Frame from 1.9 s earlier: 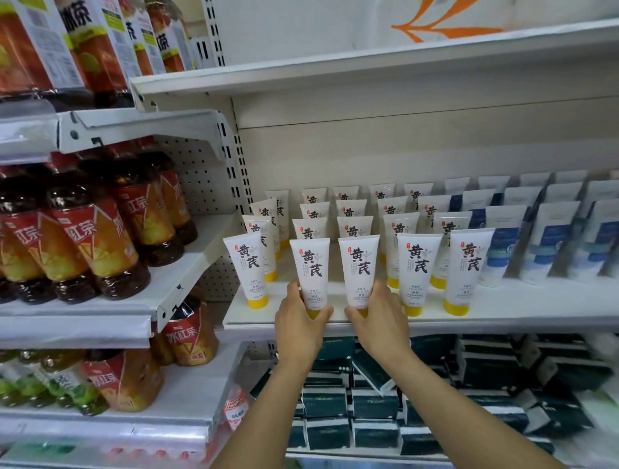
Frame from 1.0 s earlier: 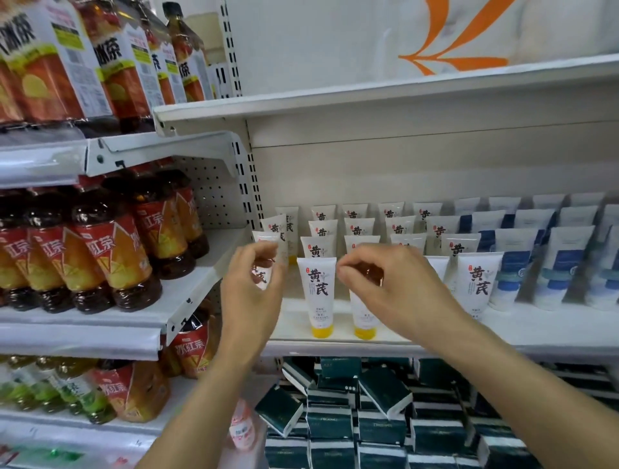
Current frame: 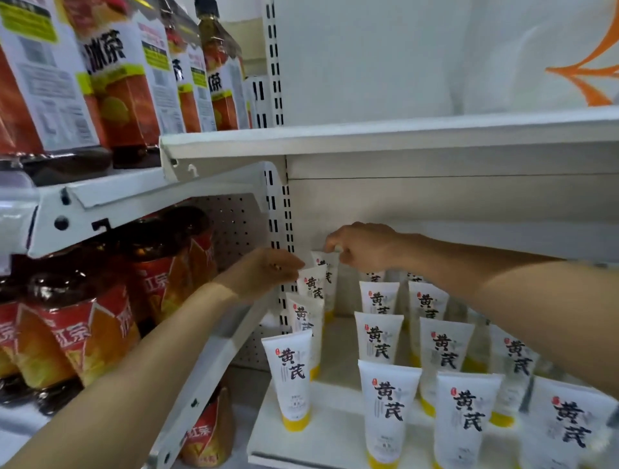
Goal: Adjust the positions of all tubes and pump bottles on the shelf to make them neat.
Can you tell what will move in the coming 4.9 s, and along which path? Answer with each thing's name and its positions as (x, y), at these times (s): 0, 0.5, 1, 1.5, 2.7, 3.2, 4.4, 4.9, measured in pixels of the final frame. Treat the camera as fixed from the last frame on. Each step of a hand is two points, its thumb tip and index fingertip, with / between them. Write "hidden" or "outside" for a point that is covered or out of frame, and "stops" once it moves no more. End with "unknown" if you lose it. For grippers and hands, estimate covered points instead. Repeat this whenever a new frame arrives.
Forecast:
white tube with yellow cap: (308, 329) (309, 326) (319, 331) (321, 335) (320, 332) (320, 332) (328, 343) (328, 345)
left hand: (296, 275)/(311, 269) (308, 300)/(314, 296) (317, 298)/(318, 297) (317, 302)/(320, 300) (321, 304)/(325, 298) (320, 306)/(325, 300) (325, 310)/(331, 310) (322, 314)/(324, 311)
right hand: (340, 253)/(324, 248) (325, 269)/(325, 271) (346, 275)/(345, 282) (344, 277)/(341, 279) (341, 248)/(340, 253) (344, 247)/(345, 250) (326, 274)/(327, 268) (327, 304)/(341, 310)

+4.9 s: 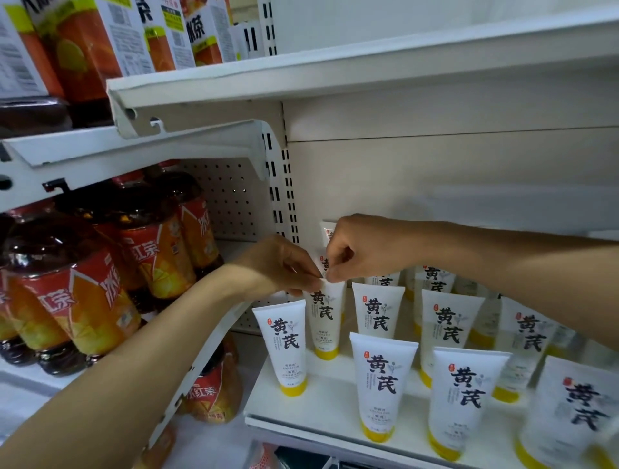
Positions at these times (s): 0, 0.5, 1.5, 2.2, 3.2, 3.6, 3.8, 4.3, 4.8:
white tube with yellow cap: (284, 346) (284, 346) (287, 337) (309, 359) (310, 373) stops
left hand: (320, 285)/(322, 282) (281, 233)/(292, 236) (316, 376)/(281, 352) (335, 413)/(310, 381) (265, 319)/(269, 306) (308, 331)/(313, 317) (312, 327)/(324, 332) (319, 311)/(320, 293) (319, 284)/(324, 278)
right hand: (324, 275)/(339, 281) (324, 278)/(334, 282) (342, 354)/(355, 339) (369, 360)/(373, 345) (377, 275)/(373, 272) (341, 278)/(340, 275) (331, 279)/(330, 278) (360, 274)/(354, 273) (377, 289)/(377, 294)

